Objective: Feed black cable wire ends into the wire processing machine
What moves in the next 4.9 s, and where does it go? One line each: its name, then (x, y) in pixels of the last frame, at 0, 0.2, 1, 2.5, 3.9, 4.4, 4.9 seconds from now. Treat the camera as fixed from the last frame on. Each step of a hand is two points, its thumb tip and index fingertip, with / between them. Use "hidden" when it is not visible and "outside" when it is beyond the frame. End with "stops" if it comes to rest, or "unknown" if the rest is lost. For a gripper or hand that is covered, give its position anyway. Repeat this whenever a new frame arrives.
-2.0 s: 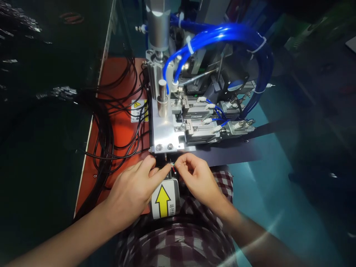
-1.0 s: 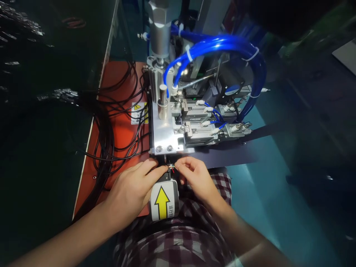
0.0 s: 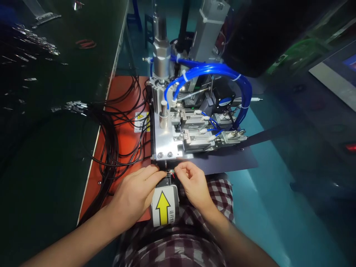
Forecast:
bunch of black cables: (110, 160) (110, 160) (110, 160) (110, 160) (110, 160) (112, 185) hidden
left hand: (156, 181)/(167, 175) (155, 180)/(167, 175) (152, 186)/(163, 174) (133, 207)/(138, 184) (107, 194)/(110, 186) (121, 201)/(118, 201) unknown
right hand: (175, 167)/(176, 171) (177, 167)/(177, 173) (176, 171)/(177, 176) (174, 167)/(174, 176) (207, 191)/(201, 195) (156, 254)/(130, 260) (173, 232)/(164, 229)

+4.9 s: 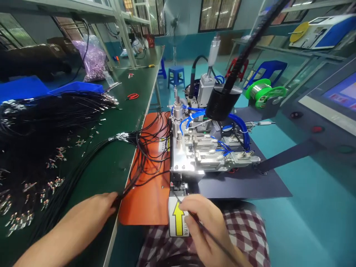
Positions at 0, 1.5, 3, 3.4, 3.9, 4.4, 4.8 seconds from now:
black cable with colored wire ends: (199, 225) (193, 193) (191, 197) stops
right hand: (186, 219)/(180, 213) (201, 188)/(199, 194) (190, 200)/(192, 208) (190, 198)/(193, 209) (189, 200)/(190, 206) (194, 196)/(195, 204) (193, 196)/(191, 197)

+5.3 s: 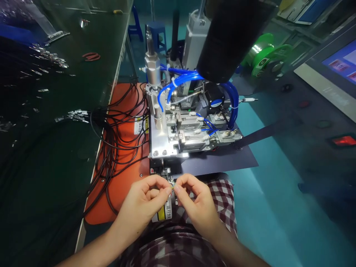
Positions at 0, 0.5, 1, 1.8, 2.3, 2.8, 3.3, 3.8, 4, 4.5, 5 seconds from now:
black cable with colored wire ends: (172, 186) (171, 185) (170, 183) (168, 173) (172, 186) (168, 177) (169, 170) stops
left hand: (175, 189)/(169, 193) (173, 185)/(167, 190) (171, 185)/(167, 185) (151, 186)/(163, 174) (167, 192)/(170, 186) (160, 184)/(164, 180) (151, 180)/(164, 171) stops
right hand: (175, 186)/(175, 192) (177, 184)/(174, 187) (174, 182)/(175, 187) (175, 172)/(176, 176) (176, 184)/(177, 190) (175, 174)/(177, 178) (172, 168)/(174, 172) stops

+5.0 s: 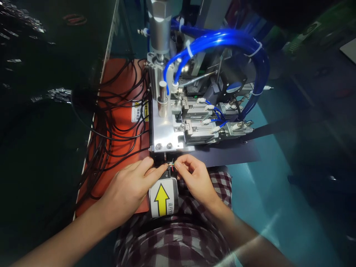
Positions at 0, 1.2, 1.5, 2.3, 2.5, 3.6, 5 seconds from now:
black cable with colored wire ends: (170, 165) (171, 164) (171, 164) (171, 164) (171, 164) (175, 182) (173, 178)
left hand: (154, 176)/(166, 165) (154, 176)/(167, 165) (152, 175)/(167, 165) (154, 175)/(166, 166) (152, 176)/(166, 166) (175, 181)/(171, 187) (170, 179)/(166, 180)
right hand: (175, 163)/(176, 167) (175, 164)/(176, 167) (175, 164)/(176, 167) (175, 163)/(176, 167) (175, 162)/(177, 166) (176, 181)/(176, 184) (177, 176)/(178, 181)

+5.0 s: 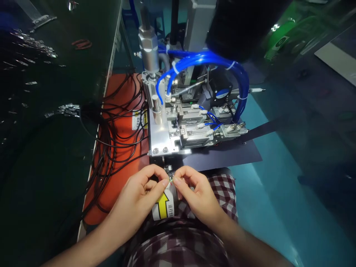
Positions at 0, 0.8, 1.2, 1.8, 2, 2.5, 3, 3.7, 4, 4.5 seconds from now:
black cable with colored wire ends: (171, 179) (170, 167) (170, 167) (170, 167) (170, 167) (170, 167) (169, 168) stops
left hand: (168, 180)/(165, 182) (157, 177)/(167, 169) (157, 177)/(168, 168) (157, 178)/(167, 169) (155, 178)/(167, 168) (156, 178)/(168, 169) (157, 178)/(166, 169) (158, 178)/(166, 171) (157, 177)/(164, 171) (149, 180)/(165, 170)
right hand: (174, 177)/(176, 183) (173, 166)/(175, 171) (173, 166)/(175, 170) (175, 166)/(176, 170) (175, 166)/(176, 171) (176, 165)/(176, 166) (175, 166)/(175, 169) (175, 165)/(175, 170) (175, 164)/(175, 167) (170, 164)/(172, 168)

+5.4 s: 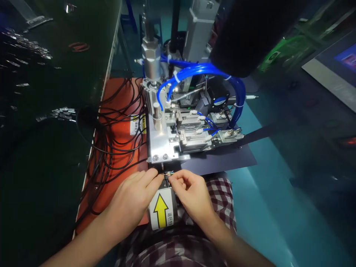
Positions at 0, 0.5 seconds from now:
right hand: (170, 179)/(172, 185) (175, 170)/(174, 177)

